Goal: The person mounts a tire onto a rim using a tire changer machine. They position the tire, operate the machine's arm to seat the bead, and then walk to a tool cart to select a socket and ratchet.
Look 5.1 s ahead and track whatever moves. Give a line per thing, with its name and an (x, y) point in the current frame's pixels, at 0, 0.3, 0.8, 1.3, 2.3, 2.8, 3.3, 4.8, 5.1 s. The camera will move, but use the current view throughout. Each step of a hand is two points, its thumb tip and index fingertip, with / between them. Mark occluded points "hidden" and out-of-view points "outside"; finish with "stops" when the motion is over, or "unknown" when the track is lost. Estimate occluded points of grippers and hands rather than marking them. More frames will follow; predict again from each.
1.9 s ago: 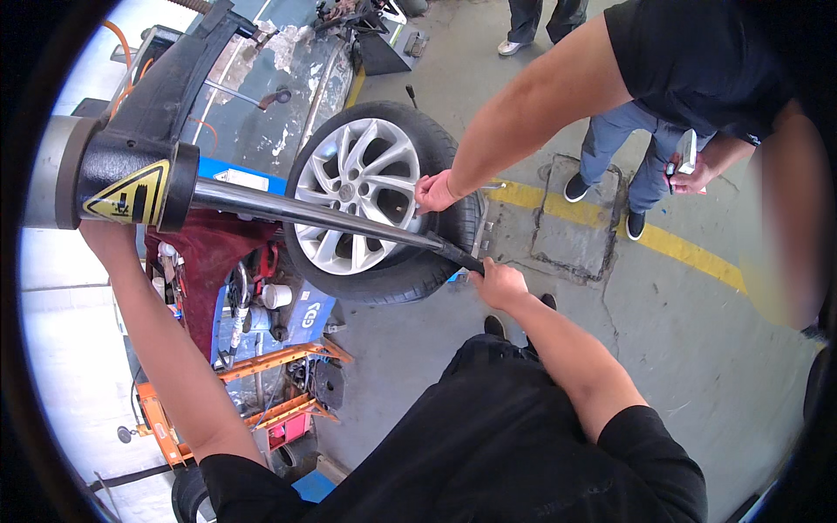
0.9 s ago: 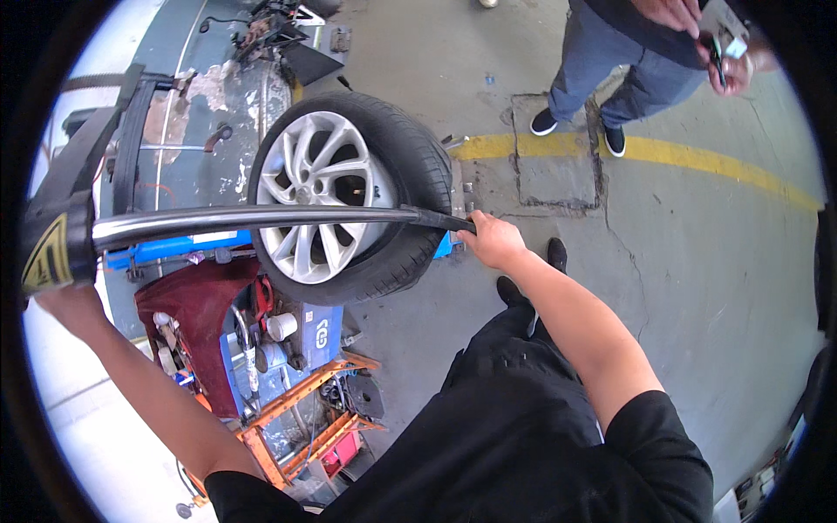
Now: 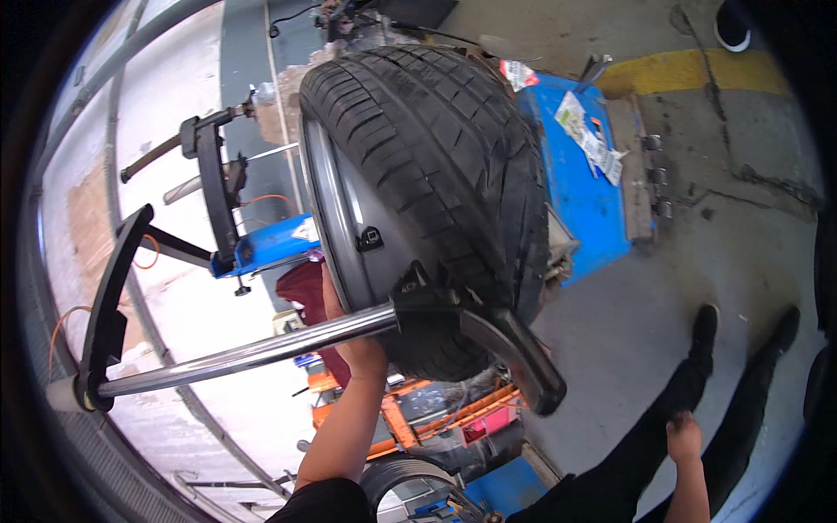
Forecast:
left hand: (345, 304)/(331, 268) (314, 318)/(320, 300) (339, 275)/(322, 259) (627, 387)/(608, 365) unknown
right hand: (670, 426)/(679, 419) (656, 419)/(662, 408) (673, 408)/(679, 407) unknown

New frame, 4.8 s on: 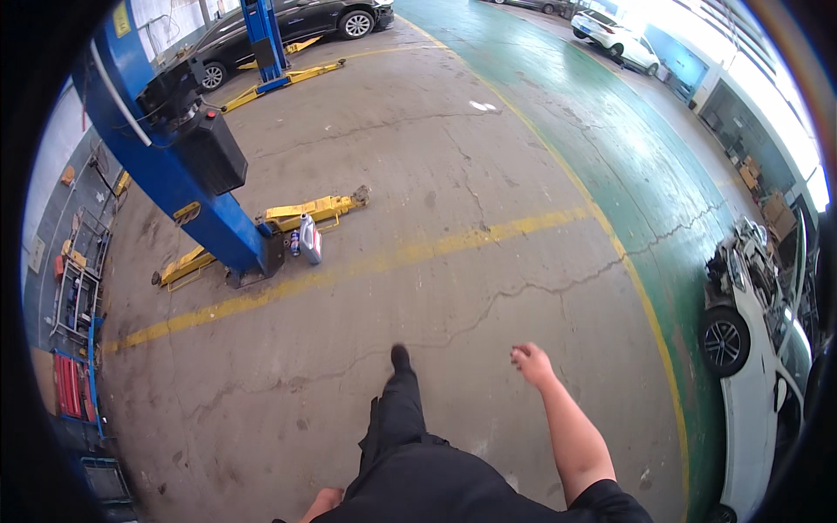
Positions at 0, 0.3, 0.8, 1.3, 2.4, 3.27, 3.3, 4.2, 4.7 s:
left hand: (346, 491)/(343, 492) (345, 370)/(340, 373) (350, 168)/(343, 175) (359, 156)/(355, 164) (384, 58)/(381, 62) (396, 33)/(395, 36) (396, 33)/(395, 36) (404, 17)/(403, 19) (404, 7)/(402, 10)
right hand: (514, 352)/(513, 350) (494, 301)/(496, 304) (495, 246)/(496, 254) (445, 77)/(447, 81) (435, 27)/(436, 29) (439, 9)/(440, 11) stops

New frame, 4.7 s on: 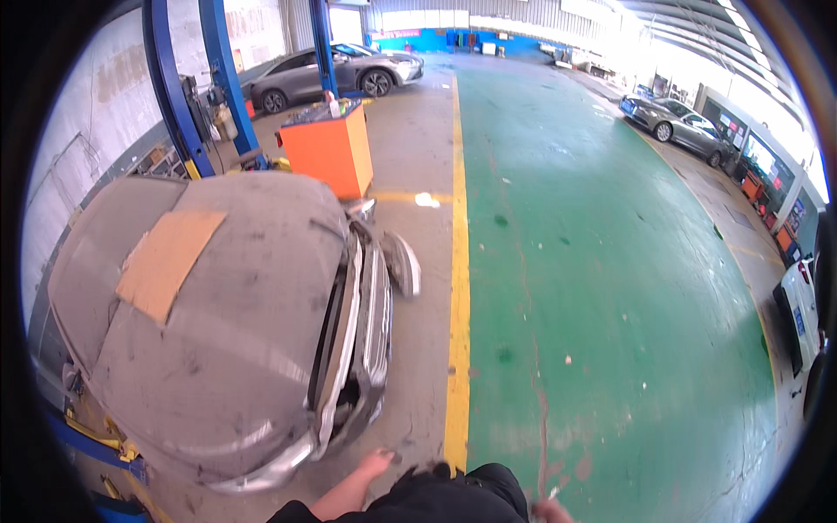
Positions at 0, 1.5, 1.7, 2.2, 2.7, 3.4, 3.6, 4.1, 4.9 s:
small chrome socket: hidden hidden hidden hidden hidden hidden hidden (286, 123) (306, 102)
left hand: (393, 453)/(385, 449) (396, 167)/(392, 172) (389, 159)/(385, 164) (360, 110)/(352, 107) (350, 112)/(342, 114) (351, 113)/(343, 114) (353, 113)/(347, 114) (378, 110)/(385, 111) (368, 111)/(373, 112)
right hand: (530, 509)/(533, 506) (472, 183)/(475, 187) (457, 150)/(457, 152) (372, 102)/(372, 105) (314, 114)/(311, 116) (316, 116)/(312, 118) (312, 115)/(308, 117) (286, 122)/(286, 125) (289, 125)/(290, 126)

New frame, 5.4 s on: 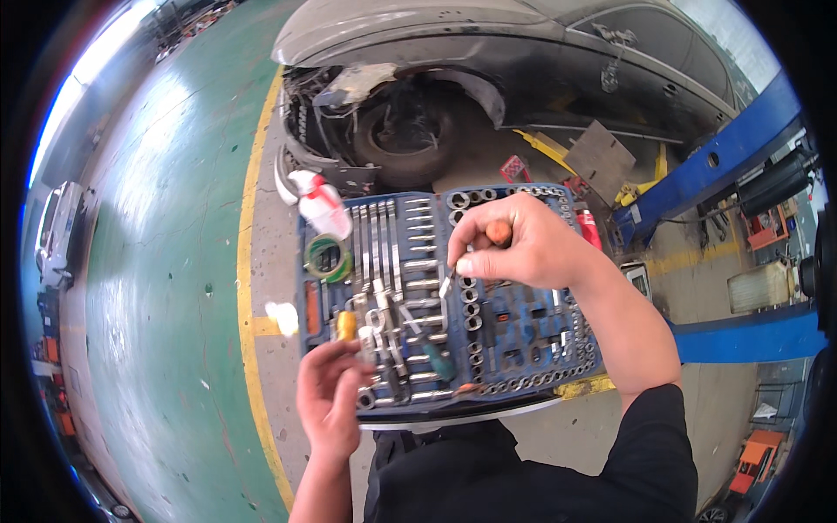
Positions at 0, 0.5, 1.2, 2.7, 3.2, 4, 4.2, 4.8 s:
orange-handled socket driver: (492, 237) (191, 385) (203, 395) (314, 384) (296, 421) (309, 420) (310, 419) (296, 413)
small chrome socket: (445, 286) (212, 413) (207, 412) hidden hidden hidden (567, 218) hidden
left hand: (349, 371)/(337, 344) (207, 409)/(219, 400) (211, 410)/(219, 395) (265, 371)/(283, 368) (260, 377)/(272, 382) (277, 373)/(290, 378) (279, 371)/(292, 377) (290, 361)/(300, 371)
right hand: (464, 271)/(454, 263) (198, 406)/(206, 392) (189, 406)/(199, 397) (366, 398)/(377, 371) (563, 227)/(560, 223) (551, 231)/(548, 227) (567, 221)/(563, 213) (611, 296)/(610, 283)

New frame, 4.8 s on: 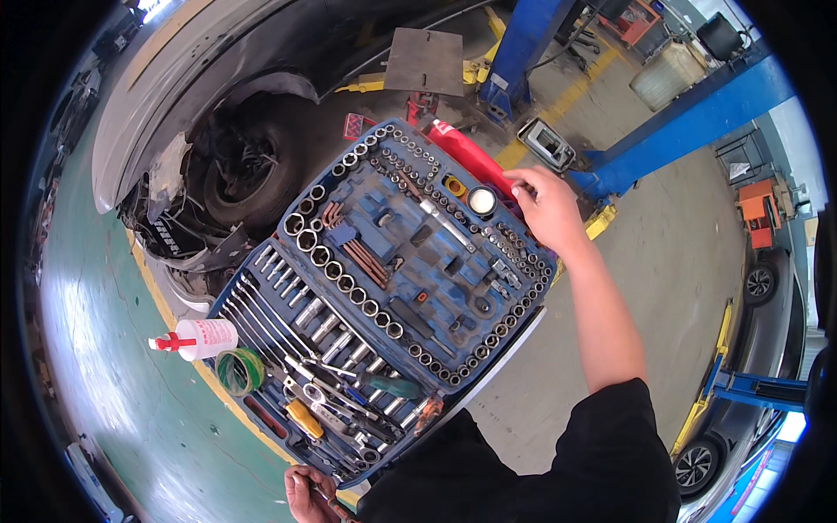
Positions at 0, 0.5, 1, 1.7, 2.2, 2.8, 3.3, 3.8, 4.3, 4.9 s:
orange-handled socket driver: (332, 506) (320, 508) (318, 507) (315, 513) (322, 516) (334, 514) (338, 512) (333, 507) stops
tool cart drawer: (504, 356) (504, 356) (504, 356) (504, 356) (504, 356) (504, 356) (504, 356) (504, 356) (504, 356) (462, 369)
right hand: (518, 191)/(509, 179) (527, 193)/(525, 185) (508, 225)/(508, 220) (518, 214)/(515, 208) (511, 227)/(512, 221) (508, 225)/(508, 219) (507, 222)/(508, 217) (530, 215)/(525, 205) (516, 217)/(517, 215) (487, 372)/(484, 371)

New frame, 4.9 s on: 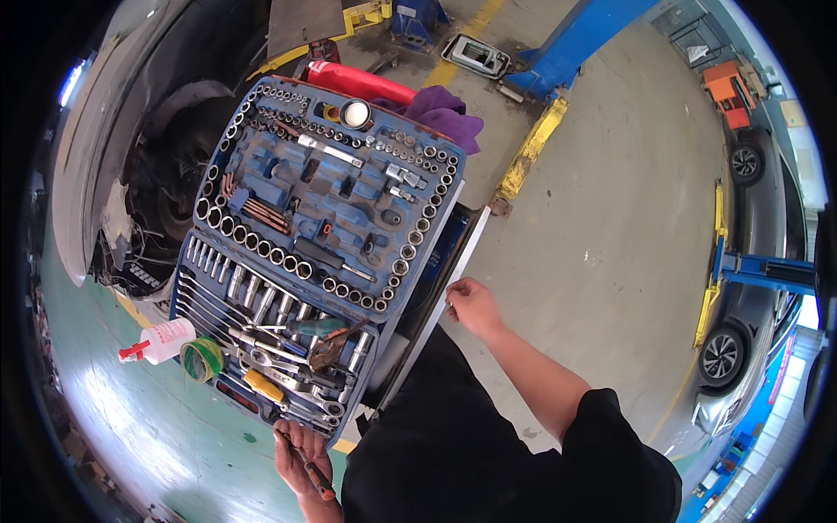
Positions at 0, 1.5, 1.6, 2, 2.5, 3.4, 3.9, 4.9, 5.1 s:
orange-handled socket driver: (314, 473) (254, 500) (242, 490) (177, 443) (118, 412) (51, 295) (40, 255) hidden hidden
small bit socket: hidden hidden hidden hidden (119, 415) (50, 296) (39, 257) hidden hidden
tool cart drawer: (438, 298) (464, 293) hidden hidden hidden hidden hidden hidden hidden
left hand: (270, 431)/(282, 428) (229, 484)/(232, 480) (216, 473)/(219, 469) (169, 453)/(173, 449) (115, 409)/(119, 407) (59, 321)/(61, 320) (37, 255)/(40, 254) unknown
right hand: (450, 294)/(447, 293) (472, 325)/(478, 314) (475, 365)/(482, 362) (252, 377)/(256, 368) (116, 416)/(117, 409) (65, 315)/(66, 314) (39, 256)/(42, 257) unknown

